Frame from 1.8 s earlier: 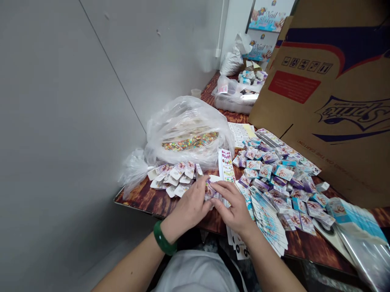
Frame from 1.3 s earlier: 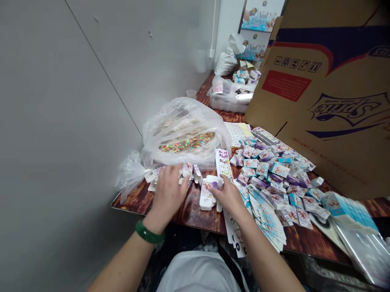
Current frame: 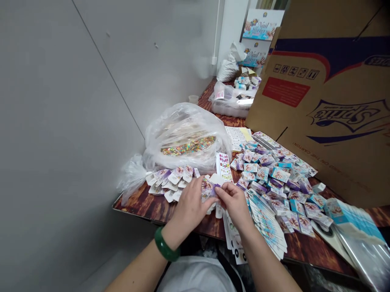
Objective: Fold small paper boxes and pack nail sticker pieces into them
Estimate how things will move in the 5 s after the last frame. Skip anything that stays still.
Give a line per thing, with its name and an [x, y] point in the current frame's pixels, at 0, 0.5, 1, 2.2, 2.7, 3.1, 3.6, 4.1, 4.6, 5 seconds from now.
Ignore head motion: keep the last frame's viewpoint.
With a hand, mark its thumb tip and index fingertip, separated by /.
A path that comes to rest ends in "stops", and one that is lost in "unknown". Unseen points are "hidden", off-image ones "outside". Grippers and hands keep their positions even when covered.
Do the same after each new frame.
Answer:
small purple and white paper box: [210, 189] [217, 191] [219, 205] [219, 188] [221, 194] [218, 194] [171, 171] [165, 178] stops
left hand: [213, 194]/[207, 177] [210, 200]/[218, 179] [220, 209]/[224, 212] [216, 199]/[214, 179] [214, 199]/[216, 182] [218, 199]/[218, 184] [174, 171]/[165, 160] [208, 196]/[207, 194] [208, 197]/[207, 186] [207, 203]/[207, 183]
right hand: [216, 186]/[220, 194] [219, 193]/[219, 195] [221, 198]/[222, 203] [220, 185]/[221, 177] [224, 187]/[226, 186] [221, 192]/[216, 186] [213, 191]/[217, 185] [214, 193]/[215, 187] [213, 195]/[213, 187] [212, 192]/[214, 188]

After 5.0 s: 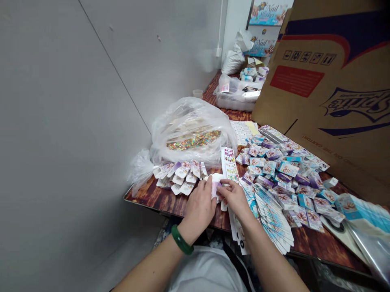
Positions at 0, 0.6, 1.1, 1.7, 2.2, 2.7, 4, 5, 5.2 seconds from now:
small purple and white paper box: [216, 186] [213, 195] [209, 205] [215, 193] [217, 191] [218, 190] [220, 187] [170, 165] [168, 169]
left hand: [212, 196]/[212, 176] [208, 182]/[226, 205] [215, 196]/[220, 220] [222, 197]/[226, 197] [221, 191]/[223, 188] [218, 185]/[217, 178] [217, 196]/[220, 177] [177, 164]/[163, 149] [206, 185]/[200, 172]
right hand: [217, 185]/[219, 182] [221, 188]/[221, 188] [218, 199]/[218, 199] [225, 193]/[226, 196] [225, 191]/[226, 192] [223, 184]/[224, 175] [225, 180]/[224, 179] [222, 180]/[224, 173] [220, 182]/[222, 175]

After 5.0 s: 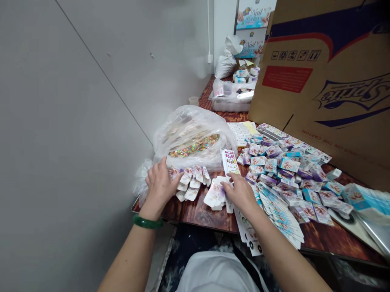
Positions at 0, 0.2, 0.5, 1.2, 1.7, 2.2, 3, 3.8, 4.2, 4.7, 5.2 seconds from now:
small purple and white paper box: [217, 191] [217, 192] [220, 189] [228, 191] [225, 199] [222, 187] [221, 184] [217, 186] [188, 172] stops
small purple and white paper box: hidden hidden hidden hidden hidden hidden hidden hidden [216, 192] [218, 188] [222, 182]
left hand: [180, 171]/[165, 158] [209, 189]/[202, 176] [220, 200]/[212, 181] [222, 200]/[228, 184] [226, 200]/[226, 197] [221, 186]/[218, 174] [220, 194]/[220, 177] [220, 194]/[218, 177] [190, 180]/[185, 165] [223, 199]/[213, 184] [220, 195]/[217, 176]
right hand: [224, 182]/[226, 176] [223, 184]/[225, 177] [225, 184]/[224, 176] [232, 184]/[231, 186] [227, 188]/[226, 184] [225, 181]/[229, 174] [222, 184]/[222, 174] [222, 191]/[215, 179] [225, 182]/[226, 173] [224, 183]/[224, 176] [227, 177]/[230, 173]

